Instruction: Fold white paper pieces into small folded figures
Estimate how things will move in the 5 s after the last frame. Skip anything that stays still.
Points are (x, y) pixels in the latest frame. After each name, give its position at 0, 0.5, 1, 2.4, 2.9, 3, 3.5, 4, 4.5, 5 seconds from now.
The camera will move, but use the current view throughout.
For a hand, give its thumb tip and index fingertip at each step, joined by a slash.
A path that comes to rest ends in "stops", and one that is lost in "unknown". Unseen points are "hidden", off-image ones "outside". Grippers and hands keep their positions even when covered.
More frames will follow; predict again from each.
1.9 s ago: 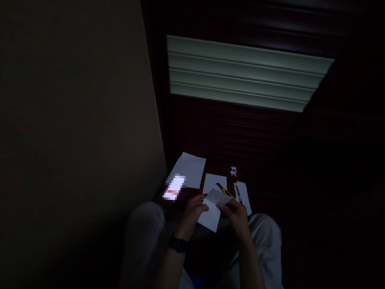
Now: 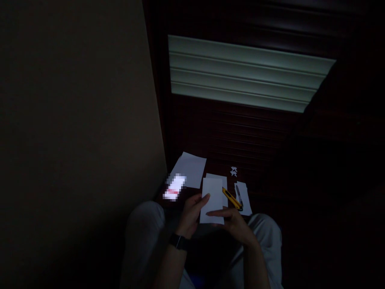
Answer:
small white folded paper: (212, 201) (214, 195) (220, 189) (221, 198) (219, 200) (219, 199) (218, 201) (219, 202) (221, 200) (221, 198)
left hand: (208, 196)/(212, 196) (209, 194)/(212, 192) (218, 203)/(217, 198) (214, 199)/(211, 190) (214, 200)/(214, 197) (214, 200)/(213, 199) (214, 201)/(214, 198) (214, 202)/(214, 198) (217, 201)/(215, 195) (216, 199)/(211, 194)
right hand: (213, 226)/(209, 214) (222, 207)/(215, 211) unknown

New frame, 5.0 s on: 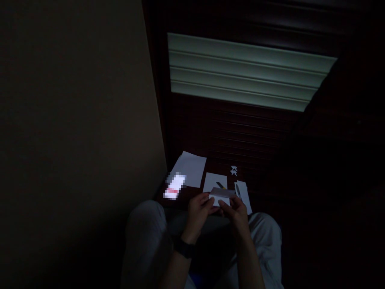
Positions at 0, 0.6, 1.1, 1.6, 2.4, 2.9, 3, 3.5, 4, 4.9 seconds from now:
small white folded paper: (221, 197) (222, 197) (222, 197) (221, 205) (217, 207) (216, 204) (216, 204) (217, 202) (217, 200) (215, 198)
left hand: (216, 198)/(211, 194) (216, 198)/(213, 195) (216, 197)/(216, 195) (216, 203)/(217, 202) (219, 209)/(221, 205) (217, 206)/(218, 206) (218, 206)/(218, 206) (217, 203)/(217, 205) (217, 201)/(216, 206) (215, 200)/(215, 204)
right hand: (222, 202)/(224, 198) (225, 199)/(225, 198) (226, 199)/(226, 199) (225, 204)/(225, 202) (225, 207)/(225, 202) (226, 205)/(223, 204) (225, 205)/(223, 207) (225, 202)/(223, 204) (223, 200)/(227, 211) (222, 198)/(222, 209)

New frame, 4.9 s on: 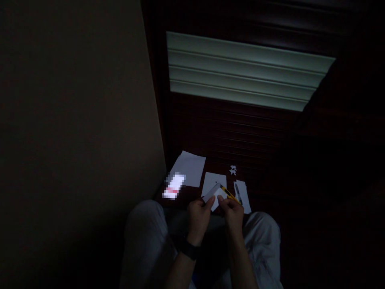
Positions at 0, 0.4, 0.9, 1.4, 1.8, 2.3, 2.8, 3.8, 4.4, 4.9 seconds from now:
small white folded paper: (215, 197) (214, 197) (212, 194) (209, 191) (205, 189) (202, 188) (198, 187) (217, 196) (215, 195) (221, 206)
left hand: (214, 199)/(215, 203) (213, 198)/(213, 205) (213, 196)/(213, 205) (211, 195)/(211, 205) (208, 194)/(209, 197) (206, 194)/(207, 193) (203, 192)/(203, 192) (221, 200)/(219, 198) (216, 201)/(219, 200) (216, 209)/(221, 202)
right hand: (222, 197)/(221, 209) (220, 197)/(219, 209) (217, 196)/(214, 206) (216, 195)/(213, 207) (212, 197)/(209, 206) (211, 199)/(209, 207) (210, 202)/(209, 206) (225, 197)/(228, 207) (230, 196)/(227, 195) (227, 209)/(224, 198)

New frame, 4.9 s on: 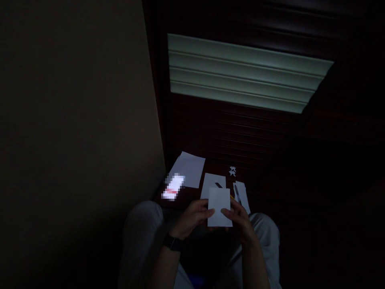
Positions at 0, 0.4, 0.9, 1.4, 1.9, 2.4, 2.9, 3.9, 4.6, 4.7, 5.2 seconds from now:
small white folded paper: (220, 207) (220, 210) (219, 212) (217, 205) (214, 207) (211, 208) (213, 208) (216, 206) (215, 206) (215, 205) (216, 208)
left hand: (215, 210)/(220, 203) (215, 208)/(218, 208) (214, 210)/(216, 202) (206, 196)/(210, 193) (208, 199)/(206, 197) (211, 201)/(211, 197) (213, 202)/(214, 197) (216, 204)/(217, 202) (214, 202)/(214, 198) (214, 202)/(215, 197) (214, 204)/(214, 201)

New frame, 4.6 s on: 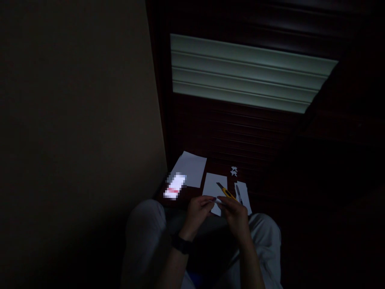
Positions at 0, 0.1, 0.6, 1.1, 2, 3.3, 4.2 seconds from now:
small white folded paper: (217, 206) (217, 205) (218, 208) (217, 209) (220, 210) (214, 201) (216, 197)
left hand: (215, 202)/(216, 198) (216, 202)/(216, 197) (216, 204)/(216, 201) (216, 204)/(216, 201) (216, 203)/(211, 203) (209, 195)/(211, 191) (216, 197)/(217, 188)

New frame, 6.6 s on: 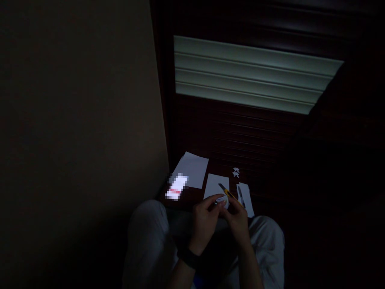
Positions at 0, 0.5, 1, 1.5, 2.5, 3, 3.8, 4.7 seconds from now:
small white folded paper: (221, 201) (223, 203) (222, 203) (217, 200) (217, 210) (214, 188) (213, 168) (213, 168)
left hand: (223, 202)/(224, 196) (225, 203)/(226, 196) (227, 208)/(224, 191) (217, 197)/(216, 187) (218, 200)/(221, 201) (218, 181)/(217, 179) (216, 165)/(215, 162) (215, 163)/(217, 165)
right hand: (222, 206)/(223, 199) (226, 207)/(224, 202) (227, 209)/(222, 200) (225, 203)/(219, 199) (228, 203)/(226, 199) (221, 181)/(221, 180) (219, 163)/(219, 166) (219, 164)/(219, 166)

